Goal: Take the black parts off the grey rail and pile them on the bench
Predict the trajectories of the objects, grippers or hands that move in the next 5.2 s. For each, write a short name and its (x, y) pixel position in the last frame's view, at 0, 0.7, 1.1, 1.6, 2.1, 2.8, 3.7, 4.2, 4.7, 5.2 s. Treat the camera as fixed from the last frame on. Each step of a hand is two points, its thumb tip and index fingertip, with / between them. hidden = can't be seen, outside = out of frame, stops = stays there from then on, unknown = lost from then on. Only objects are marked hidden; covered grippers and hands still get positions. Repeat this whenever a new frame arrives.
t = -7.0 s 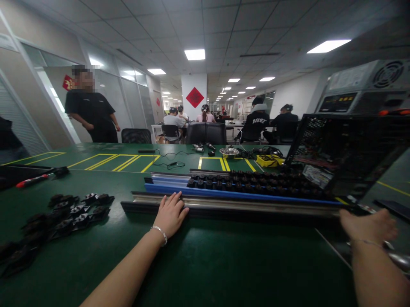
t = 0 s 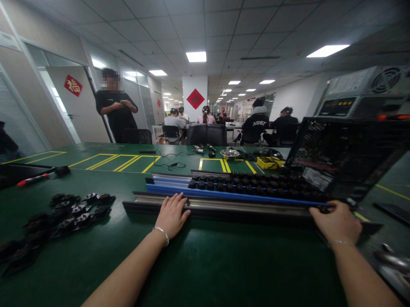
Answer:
black plastic part: (325, 208) (322, 208) (320, 208) (316, 207) (314, 206) (310, 206) (303, 205) (301, 204) (298, 205) (295, 205)
right hand: (313, 206)/(325, 204) (309, 206)/(321, 204) (307, 206)/(319, 203) (304, 206)/(315, 202) (303, 204)/(314, 201) (300, 204)/(309, 201) (295, 205)/(301, 202) (293, 205)/(298, 201) (291, 205)/(296, 202) (287, 205)/(291, 202)

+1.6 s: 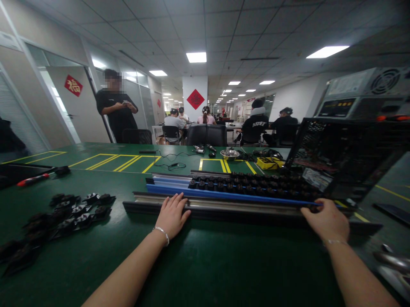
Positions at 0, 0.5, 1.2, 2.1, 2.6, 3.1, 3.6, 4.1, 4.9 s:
black plastic part: (316, 207) (314, 206) (310, 206) (303, 206) (301, 205) (298, 205) (295, 205) (291, 205) (287, 205)
right hand: (304, 207)/(315, 203) (303, 205)/(314, 202) (300, 204)/(309, 201) (295, 206)/(301, 202) (293, 205)/(298, 202) (291, 206)/(296, 202) (287, 206)/(291, 202) (283, 206)/(288, 203) (280, 206)/(284, 202)

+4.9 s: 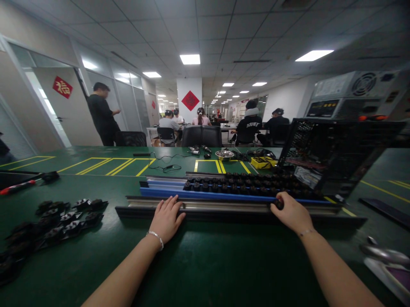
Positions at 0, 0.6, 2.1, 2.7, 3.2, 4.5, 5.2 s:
black plastic part: (279, 203) (271, 203) (255, 203) (252, 203) (247, 203) (236, 205) (228, 205)
right hand: (273, 204)/(276, 201) (265, 204)/(269, 202) (250, 204)/(253, 201) (246, 204)/(250, 201) (242, 206)/(245, 202) (236, 210)/(235, 202) (231, 213)/(230, 204)

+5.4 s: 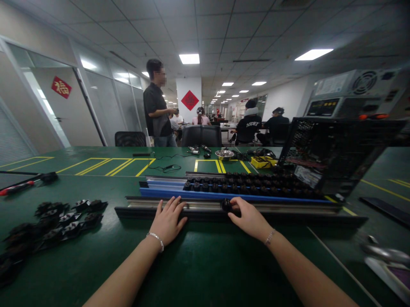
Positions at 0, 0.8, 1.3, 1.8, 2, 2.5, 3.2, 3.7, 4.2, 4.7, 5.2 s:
black plastic part: (227, 206) (222, 204) (217, 204) (213, 204) (212, 203) (210, 203) (198, 203) (190, 202) (182, 202) (176, 202) (169, 202)
left hand: (184, 217)/(186, 204) (189, 223)/(195, 208) (192, 226)/(200, 209) (211, 232)/(217, 210) (219, 231)/(221, 206) (218, 224)/(218, 205) (206, 221)/(206, 205) (197, 221)/(198, 204) (189, 219)/(190, 204) unknown
right hand: (231, 214)/(230, 205) (228, 217)/(226, 205) (225, 220)/(221, 206) (228, 221)/(217, 207) (230, 220)/(222, 205) (229, 219)/(225, 210) (229, 219)/(227, 213) stops

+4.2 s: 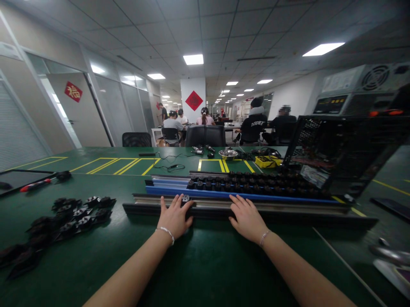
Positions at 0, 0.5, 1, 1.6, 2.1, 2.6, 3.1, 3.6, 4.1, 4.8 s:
black plastic part: (186, 200) (180, 199) (174, 199) (164, 199) (159, 199) (152, 198) (148, 198) (143, 198) (137, 197) (128, 198)

